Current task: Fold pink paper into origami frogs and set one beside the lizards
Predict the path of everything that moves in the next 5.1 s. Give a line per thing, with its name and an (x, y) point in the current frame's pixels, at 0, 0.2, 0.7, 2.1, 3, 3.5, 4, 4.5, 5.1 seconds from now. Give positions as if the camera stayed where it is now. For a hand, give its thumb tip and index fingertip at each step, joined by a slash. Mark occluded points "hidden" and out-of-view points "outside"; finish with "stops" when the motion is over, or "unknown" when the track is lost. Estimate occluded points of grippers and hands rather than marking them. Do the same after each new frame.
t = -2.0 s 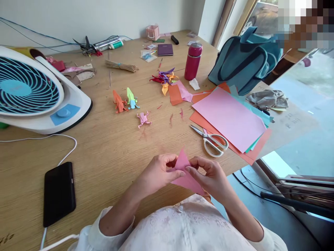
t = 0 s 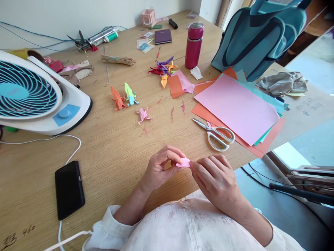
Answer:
folded pink paper triangle: (184, 163) (185, 159) (191, 154) (164, 141) (159, 141) (154, 139) (150, 135) stops
white-handled scissors: (214, 134) (214, 134) (214, 134) (214, 134) (213, 133) (208, 142) (189, 182) stops
left hand: (183, 167)/(183, 165) (181, 167)/(182, 170) (175, 157)/(178, 158) (173, 147)/(167, 154) (168, 145)/(163, 148) (162, 143)/(166, 148) (160, 138)/(165, 139) stops
right hand: (194, 167)/(192, 168) (196, 165)/(192, 165) (203, 160)/(197, 164) (178, 167)/(181, 173) (216, 146)/(212, 142) (208, 149)/(208, 144) (184, 185)/(190, 192) stops

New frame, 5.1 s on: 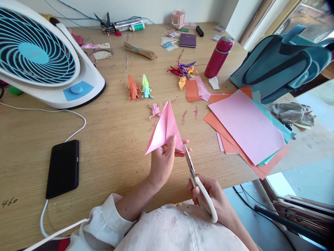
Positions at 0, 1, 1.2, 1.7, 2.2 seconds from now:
right hand: (191, 186)/(193, 196) (191, 186)/(193, 196) (191, 187)/(193, 196) (191, 187)/(194, 197) (193, 182)/(196, 190)

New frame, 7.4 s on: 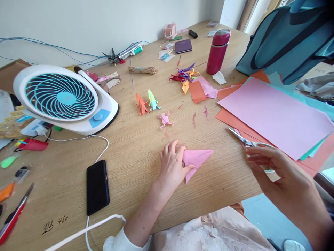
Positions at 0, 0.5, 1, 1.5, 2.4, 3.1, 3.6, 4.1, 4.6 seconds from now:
folded pink paper triangle: (194, 160) (200, 163) (205, 149) (200, 150) (200, 146) (201, 161) (200, 157) stops
left hand: (192, 166)/(186, 151) (193, 159)/(198, 152) (204, 153)/(195, 156) (199, 151)/(194, 156) (180, 136)/(176, 129) (199, 143)/(191, 152) (192, 141)/(189, 144) (188, 147)/(183, 137) (192, 147)/(190, 150)
right hand: (253, 163)/(248, 152) (211, 160)/(204, 153) (213, 158)/(213, 159) (230, 145)/(225, 157) (212, 154)/(211, 158) (213, 164)/(210, 166) (218, 159)/(213, 150) (218, 160)/(214, 151) (218, 162)/(213, 154)

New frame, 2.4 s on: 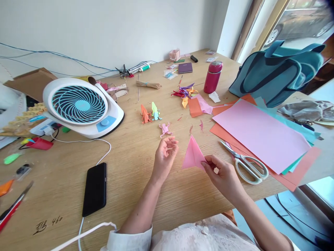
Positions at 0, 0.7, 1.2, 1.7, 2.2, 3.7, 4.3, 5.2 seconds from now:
folded pink paper triangle: (194, 155) (193, 168) (193, 165) (194, 163) (193, 164) (185, 176) (186, 176) (188, 171)
left hand: (177, 145)/(174, 139) (193, 152)/(185, 160) (187, 150)/(184, 153) (184, 155)/(179, 146) (186, 156)/(185, 159) (186, 170)/(188, 170) (190, 171)/(187, 181) (192, 173)/(189, 180)
right hand: (203, 163)/(203, 167) (204, 171)/(202, 174) (209, 168)/(205, 160) (209, 169)/(206, 161) (209, 170)/(205, 163) (203, 184)/(194, 176) (202, 186)/(193, 179) (200, 195)/(190, 190)

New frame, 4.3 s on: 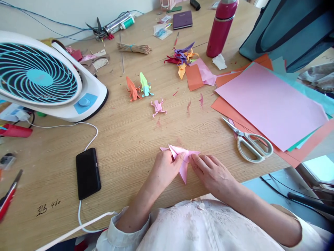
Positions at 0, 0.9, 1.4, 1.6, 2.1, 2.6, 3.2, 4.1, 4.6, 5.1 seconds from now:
folded pink paper triangle: (182, 158) (184, 154) (191, 162) (192, 163) (192, 160) (191, 157) (193, 160) (188, 159) (186, 161) (190, 162)
left hand: (186, 153)/(183, 163) (188, 156)/(185, 163) (189, 171)/(196, 161) (188, 172)/(195, 162) (189, 170)/(194, 157) (195, 168)/(193, 151) (193, 173)/(190, 151) (189, 173)/(186, 150) (182, 170)/(173, 146) (183, 171)/(188, 152)
right hand: (199, 167)/(190, 160) (197, 177)/(186, 172) (203, 182)/(193, 181) (212, 186)/(198, 179) (232, 180)/(220, 172) (197, 174)/(195, 157) (199, 168)/(206, 149) (186, 175)/(187, 153) (191, 172)/(195, 148) (198, 169)/(205, 146)

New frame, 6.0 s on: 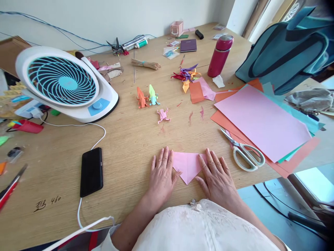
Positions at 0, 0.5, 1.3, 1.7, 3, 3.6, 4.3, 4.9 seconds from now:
left hand: (180, 169)/(173, 151) (188, 177)/(175, 152) (189, 172)/(192, 159) (188, 172)/(187, 157) (186, 171)/(186, 159) (186, 181)/(189, 163) (189, 181)/(189, 163) (185, 178)/(188, 164)
right hand: (197, 175)/(199, 156) (190, 174)/(199, 154) (210, 164)/(212, 154) (206, 159)/(208, 162) (202, 160)/(201, 160) (196, 163)/(196, 160) (195, 174)/(190, 166) (204, 160)/(209, 147)

